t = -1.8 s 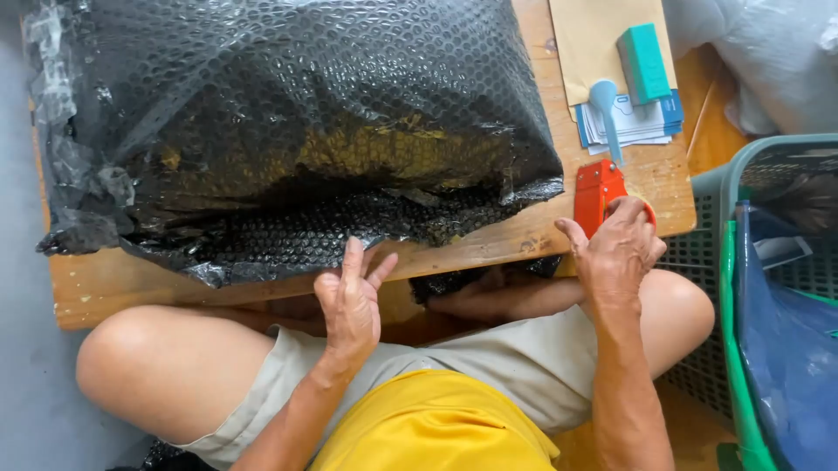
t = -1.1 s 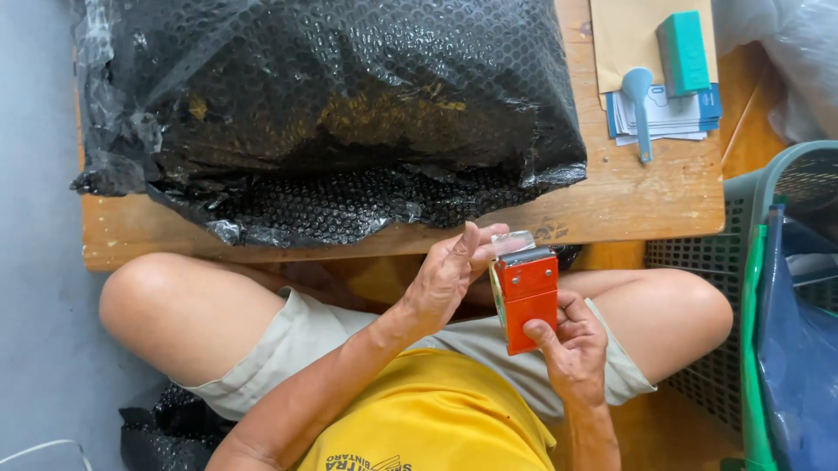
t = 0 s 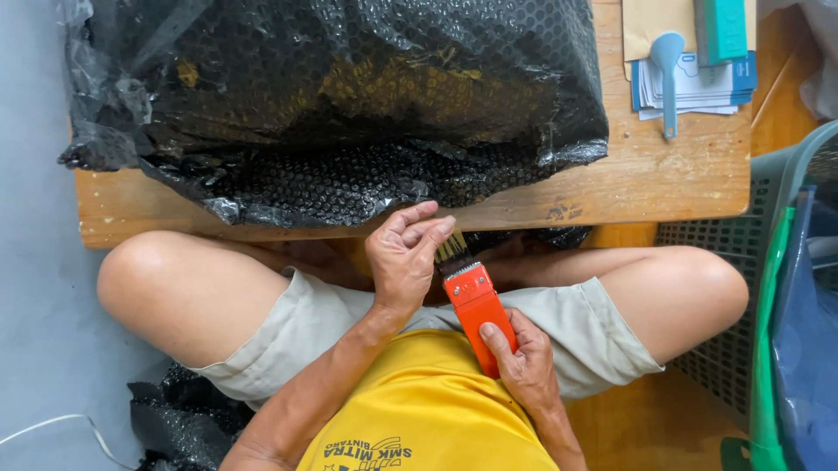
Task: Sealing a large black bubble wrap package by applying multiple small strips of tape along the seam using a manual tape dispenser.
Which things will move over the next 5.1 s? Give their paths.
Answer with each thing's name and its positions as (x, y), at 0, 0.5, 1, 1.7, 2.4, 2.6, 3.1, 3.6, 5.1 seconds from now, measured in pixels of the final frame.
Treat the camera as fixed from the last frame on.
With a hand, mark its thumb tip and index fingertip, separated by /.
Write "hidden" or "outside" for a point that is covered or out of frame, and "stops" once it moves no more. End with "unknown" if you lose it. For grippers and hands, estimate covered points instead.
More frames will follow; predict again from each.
red tape dispenser: (478, 311) (504, 305) (644, 246) (669, 192) stops
black bubble wrap package: (338, 76) (338, 76) (338, 76) (338, 76) (338, 76) (338, 76) (338, 76) (338, 76) (344, 50)
small clear tape strip: (450, 249) (497, 243) (543, 325) (522, 227) (458, 290) (494, 272) (437, 251) (434, 264) (410, 241)
left hand: (447, 229)/(433, 205) (510, 301)/(521, 285) (568, 336)/(570, 300) (375, 188)/(464, 164) (434, 266)/(407, 161) (394, 239)/(384, 200) (417, 262)/(410, 222) (421, 280)/(411, 239) (371, 210)/(364, 221)
right hand: (487, 331)/(481, 324) (505, 308)/(497, 310) (633, 262)/(641, 268) (505, 233)/(515, 224) (472, 318)/(473, 319) (512, 293)/(510, 293) (452, 283)/(444, 272) (457, 281)/(460, 263) (425, 249)/(420, 231)

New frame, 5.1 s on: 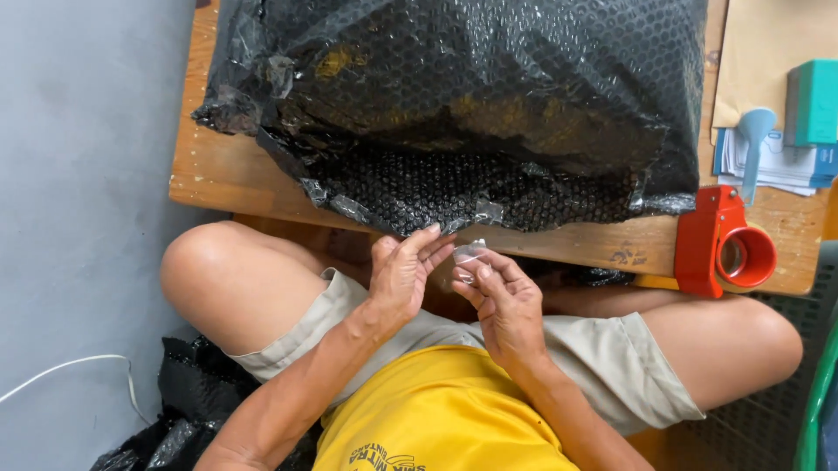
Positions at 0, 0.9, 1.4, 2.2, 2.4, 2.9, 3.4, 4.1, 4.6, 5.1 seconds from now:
black bubble wrap package: (458, 79) (455, 89) (449, 79) (468, 46) (463, 54) (473, 34) (472, 7) outside outside outside
small clear tape strip: (469, 259) (449, 243) (448, 239) (457, 240) (464, 241) (469, 225) (479, 205) (505, 140) (499, 91) (508, 53)
left hand: (437, 225)/(427, 234) (431, 231)/(422, 241) (423, 227)/(424, 230) (483, 138)/(479, 149) (485, 146)/(472, 155) (458, 132)/(526, 44) (449, 117)/(510, 68) (469, 108)/(484, 85) (481, 88)/(466, 79) (476, 62)/(463, 57)
right hand: (483, 269)/(479, 251) (486, 254)/(466, 227) (454, 220)/(467, 183) (454, 232)/(463, 208) (474, 211)/(470, 203) (485, 204)/(478, 186) (501, 174)/(489, 174) (514, 122)/(513, 118) (514, 98)/(524, 100) (515, 72)/(531, 79)

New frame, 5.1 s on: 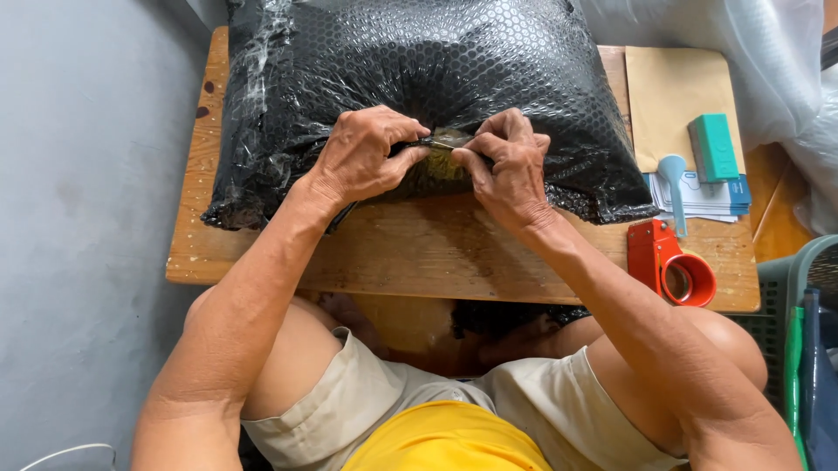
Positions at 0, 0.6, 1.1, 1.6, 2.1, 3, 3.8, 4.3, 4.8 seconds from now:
black bubble wrap package: (422, 85) (417, 89) (413, 90) (413, 89) (418, 90) (415, 89) (416, 90) (402, 106) (408, 108)
small clear tape strip: (445, 140) (444, 132) (438, 146) (437, 131) (437, 124) (430, 123) (425, 136) stops
left hand: (422, 148)/(412, 146) (426, 143)/(406, 144) (424, 149)/(403, 165) (418, 131)/(393, 139) (429, 137)/(402, 115) (411, 88)/(397, 85) (443, 127)/(392, 93) (397, 109)/(382, 96) (326, 253)/(311, 218)
right hand: (453, 152)/(466, 156) (445, 144)/(468, 150) (444, 157)/(459, 161) (445, 142)/(460, 145) (440, 140)/(470, 131) (426, 115)/(484, 64) (457, 143)/(480, 71) (512, 111)/(513, 70) (517, 209)/(523, 193)

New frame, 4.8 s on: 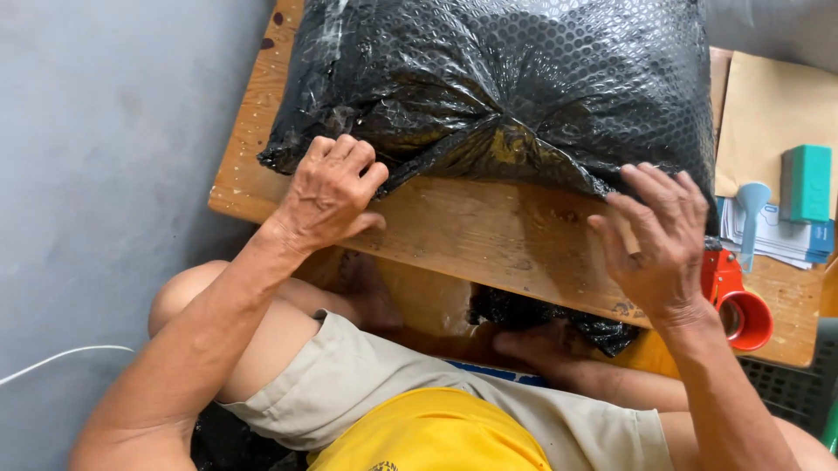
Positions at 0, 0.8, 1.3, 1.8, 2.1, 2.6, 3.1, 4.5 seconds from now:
red tape dispenser: (731, 298) (731, 298) (731, 298) (731, 298) (731, 298) (731, 298) (731, 298) (723, 283)
black bubble wrap package: (504, 79) (497, 77) (483, 72) (479, 72) (475, 85) (482, 78) (482, 75) (463, 94)
left hand: (382, 214)/(377, 176) (362, 195)/(330, 161) (362, 147)/(339, 137) (350, 151)/(334, 134) (525, 185)/(529, 177) (643, 199)/(637, 206) (646, 195)/(638, 202) (644, 173)/(653, 172)
right hand: (595, 213)/(607, 197) (411, 123)/(426, 124) (409, 121)/(426, 104) (521, 202)/(545, 172) (655, 251)/(671, 238) (651, 206)/(699, 189) (639, 198)/(695, 166) (650, 294)/(711, 304)

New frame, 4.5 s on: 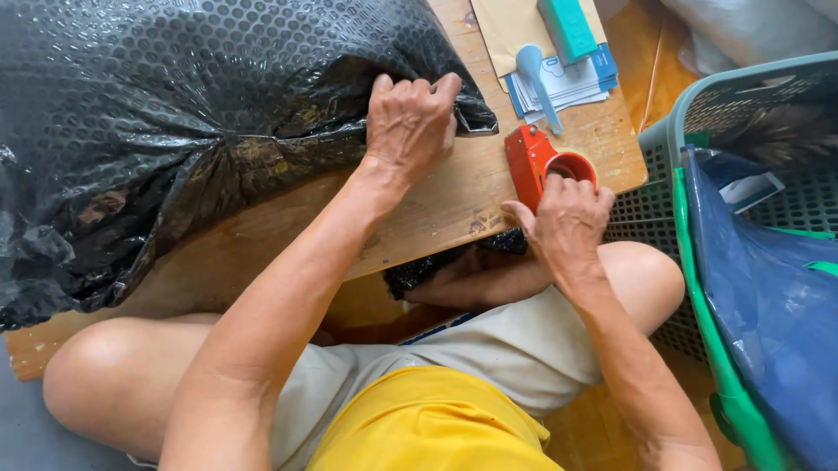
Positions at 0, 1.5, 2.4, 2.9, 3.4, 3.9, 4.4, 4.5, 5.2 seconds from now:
red tape dispenser: (545, 167) (416, 326) (439, 320) (431, 305) (495, 218) (459, 234) stops
black bubble wrap package: (196, 105) (230, 123) (230, 123) (230, 123) (230, 123) (230, 123) (230, 123) (230, 123) (192, 85)
small clear tape strip: hidden (385, 269) (425, 293) (518, 401) (406, 256) (357, 264) (367, 246) (357, 222) (102, 359)
left hand: (431, 97)/(437, 93) (378, 251)/(362, 235) (450, 335)/(459, 318) outside/(549, 468) (320, 251)/(352, 219) (310, 289)/(321, 242) (155, 322)/(98, 337) (151, 307)/(106, 306) (102, 253)/(76, 262)
right hand: (502, 203)/(551, 187) (413, 354)/(426, 342) (448, 345)/(452, 339) (433, 313)/(436, 318) (490, 241)/(515, 221) (407, 258)/(396, 255) (397, 251)/(399, 249) (389, 242)/(399, 229) (81, 375)/(116, 327)

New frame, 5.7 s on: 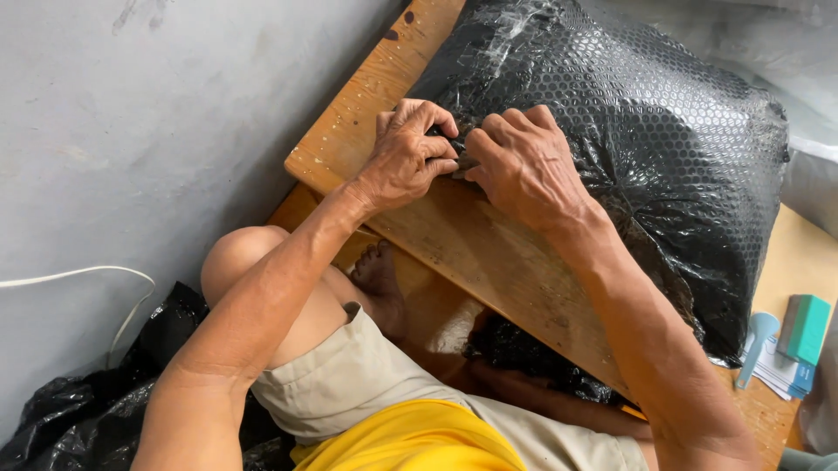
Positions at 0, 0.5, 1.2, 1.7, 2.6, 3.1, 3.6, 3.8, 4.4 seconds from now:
black bubble wrap package: (615, 157) (606, 148) (611, 149) (611, 147) (598, 145) (605, 149) stops
small clear tape strip: (462, 164) (461, 158) (463, 151) (470, 152) (467, 125) (461, 116) (470, 108) (469, 115) (473, 120)
left hand: (460, 166)/(451, 163) (462, 163)/(447, 159) (454, 162)/(447, 159) (457, 157)/(449, 153) (461, 142)/(453, 132) (456, 132)/(435, 121) (471, 108)/(440, 80) (470, 94)/(433, 85) (469, 113)/(435, 98)
right hand: (466, 165)/(482, 153) (465, 147)/(476, 138) (474, 167)/(478, 157) (480, 173)/(484, 154) (473, 127)/(488, 131) (468, 121)/(523, 84) (480, 100)/(516, 82) (478, 105)/(514, 86) (486, 119)/(515, 89)

